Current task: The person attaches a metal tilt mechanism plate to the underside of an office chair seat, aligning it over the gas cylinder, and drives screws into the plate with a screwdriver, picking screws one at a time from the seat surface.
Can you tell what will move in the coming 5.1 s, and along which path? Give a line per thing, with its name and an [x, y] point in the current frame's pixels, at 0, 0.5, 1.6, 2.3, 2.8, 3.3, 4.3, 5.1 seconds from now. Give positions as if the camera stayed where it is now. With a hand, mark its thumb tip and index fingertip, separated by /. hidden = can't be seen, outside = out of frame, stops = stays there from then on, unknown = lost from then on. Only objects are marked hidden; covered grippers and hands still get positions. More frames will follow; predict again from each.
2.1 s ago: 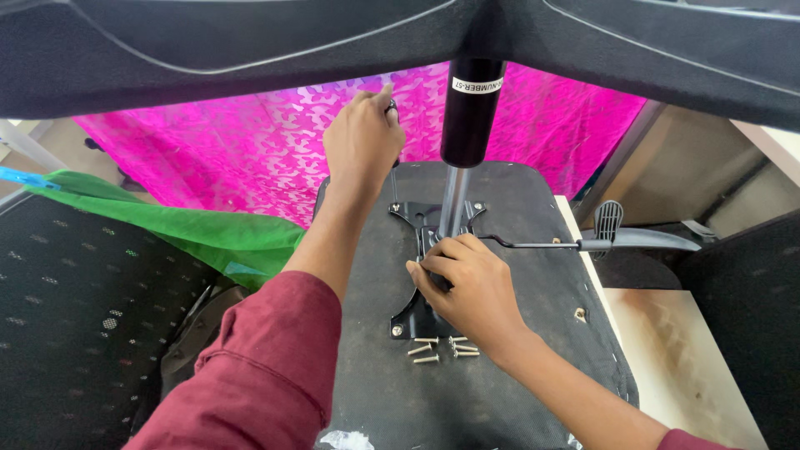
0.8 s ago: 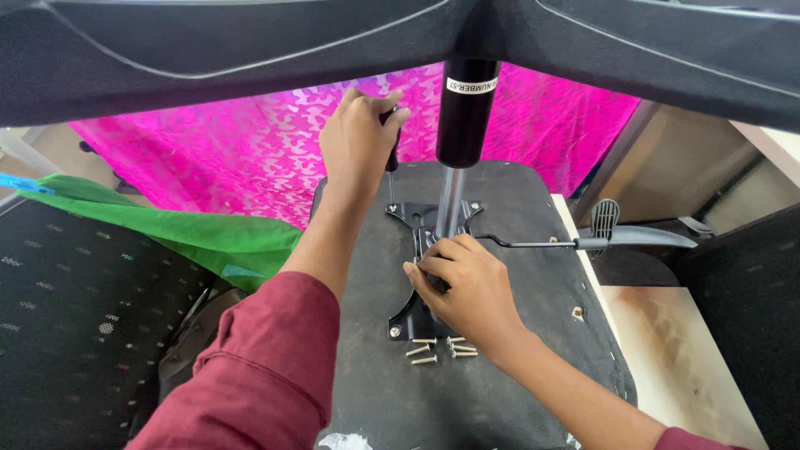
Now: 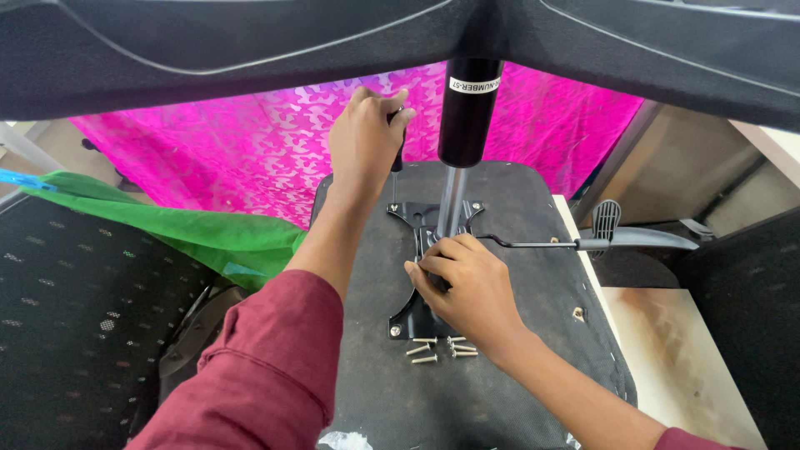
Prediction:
left hand: [406, 115]/[400, 95] [403, 113]/[390, 81] [413, 119]/[405, 99] [417, 118]/[401, 97] [407, 117]/[400, 101] [408, 116]/[397, 101] [390, 110]/[393, 81] [393, 111]/[389, 81]

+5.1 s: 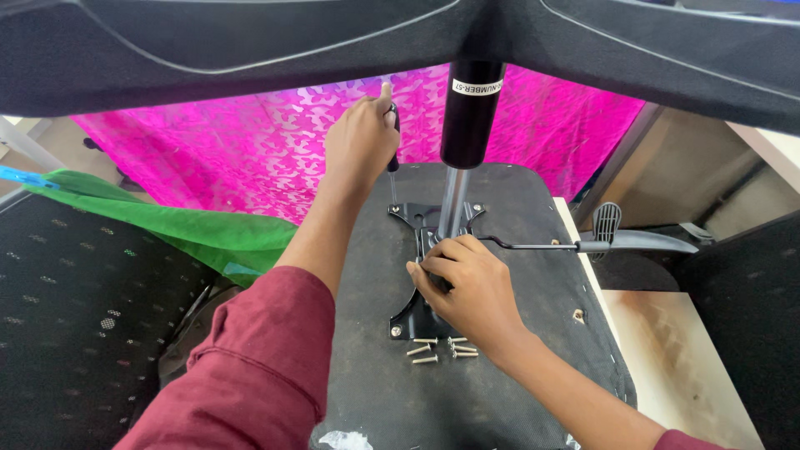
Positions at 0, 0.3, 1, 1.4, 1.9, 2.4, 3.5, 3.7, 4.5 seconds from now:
left hand: [394, 111]/[390, 80] [402, 117]/[392, 94] [407, 114]/[388, 90] [405, 117]/[388, 90] [397, 111]/[393, 95] [398, 108]/[395, 84] [394, 116]/[386, 83] [402, 125]/[387, 95] [406, 131]/[403, 107]

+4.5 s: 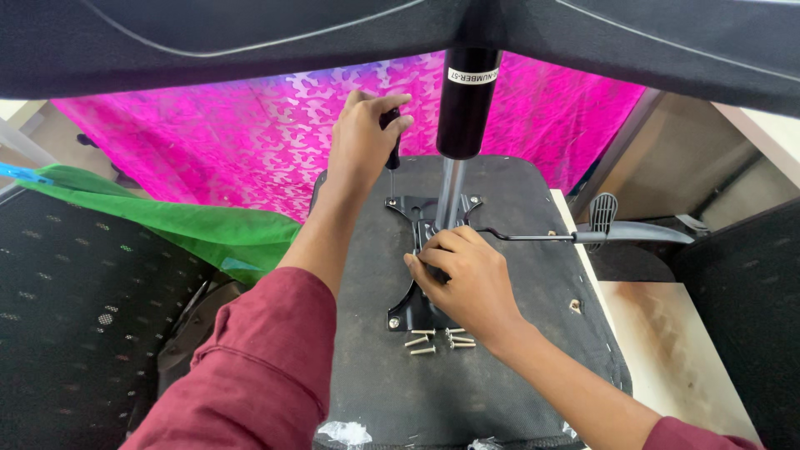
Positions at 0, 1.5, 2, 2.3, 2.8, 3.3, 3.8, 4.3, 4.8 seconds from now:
black-handled screwdriver: [392, 149] [456, 347] [503, 386] [526, 374] [531, 377] [540, 376] [541, 381] stops
silver screw: [455, 330] [496, 353] [637, 373] [635, 403] [624, 404] [624, 403] [625, 401] [624, 395] [625, 402]
left hand: [403, 124]/[400, 99] [484, 360]/[490, 351] [568, 382]/[581, 373] [594, 380]/[603, 384] [601, 409]/[612, 398] [631, 412]/[619, 399] [626, 413]/[620, 396] [626, 414]/[612, 391] [628, 402]/[627, 389]
right hand: [406, 259]/[421, 263] [507, 363]/[504, 349] [632, 379]/[638, 369] [629, 405]/[636, 396] [609, 403]/[621, 403] [614, 405]/[624, 391] stops

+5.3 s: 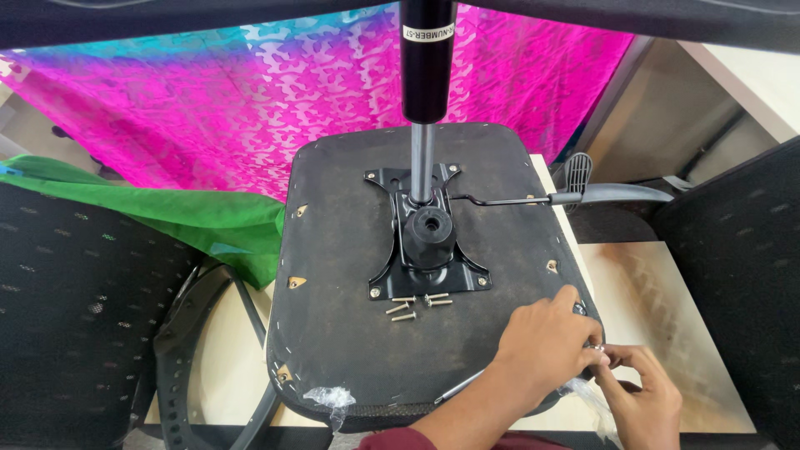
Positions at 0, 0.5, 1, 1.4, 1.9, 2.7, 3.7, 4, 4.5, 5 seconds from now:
black-handled screwdriver: [520, 350] [520, 346] [536, 299] [589, 243] [719, 287] [688, 303] [676, 307] [674, 301] [678, 297] [665, 306]
left hand: [604, 363]/[596, 348] [593, 367]/[604, 347] [576, 309]/[610, 228] [595, 265]/[616, 173] [616, 373]/[588, 337] [608, 369]/[600, 354] [657, 350]/[629, 285] [697, 329]/[662, 288] [685, 326]/[667, 275] [672, 344]/[664, 277]
right hand: [597, 361]/[604, 352] [634, 332]/[624, 325] [611, 292]/[606, 269] [618, 232]/[614, 215] outside [758, 276]/[753, 242] [722, 275]/[730, 252] [734, 275]/[718, 246] [730, 272]/[715, 243] [701, 268]/[713, 250]

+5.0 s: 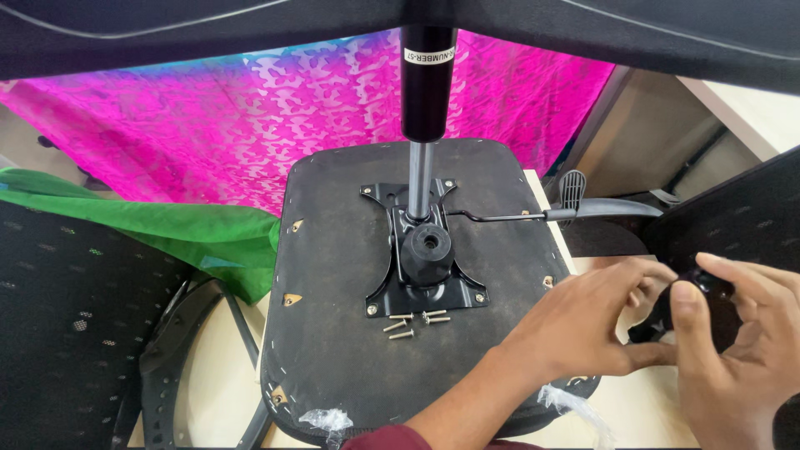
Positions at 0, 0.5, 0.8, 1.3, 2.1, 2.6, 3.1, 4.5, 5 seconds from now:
left hand: [668, 357]/[659, 290] [674, 346]/[658, 292] [666, 354]/[664, 277] [678, 345]/[655, 292] [679, 350]/[652, 289] [686, 348]/[652, 305] [666, 347]/[661, 288] [675, 349]/[648, 311] [680, 354]/[643, 322]
right hand: [694, 282]/[705, 264] [677, 280]/[689, 265] [703, 298]/[697, 271] [684, 282]/[695, 265] [684, 284]/[698, 267] [713, 293]/[700, 279] [713, 295]/[701, 265] [718, 277]/[698, 265] [709, 289]/[696, 262]

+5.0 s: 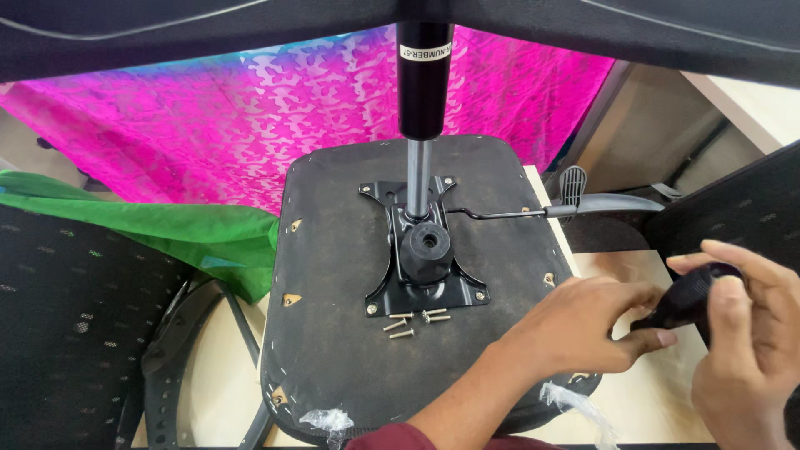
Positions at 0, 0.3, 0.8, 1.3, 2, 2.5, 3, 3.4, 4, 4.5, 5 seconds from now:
left hand: [680, 351]/[643, 318] [683, 354]/[639, 317] [675, 355]/[663, 292] [680, 360]/[634, 319] [675, 353]/[666, 282] [675, 352]/[645, 311] [680, 345]/[638, 315] [679, 344]/[649, 311] [671, 353]/[639, 301] [673, 354]/[638, 317] [667, 347]/[635, 310]
right hand: [710, 285]/[697, 258] [697, 286]/[697, 260] [725, 288]/[712, 258] [677, 290]/[696, 267] [701, 288]/[704, 262] [683, 280]/[698, 250] [714, 279]/[693, 260] [715, 277]/[692, 263] [677, 289]/[684, 270] [684, 282]/[687, 259] [692, 275]/[687, 257]

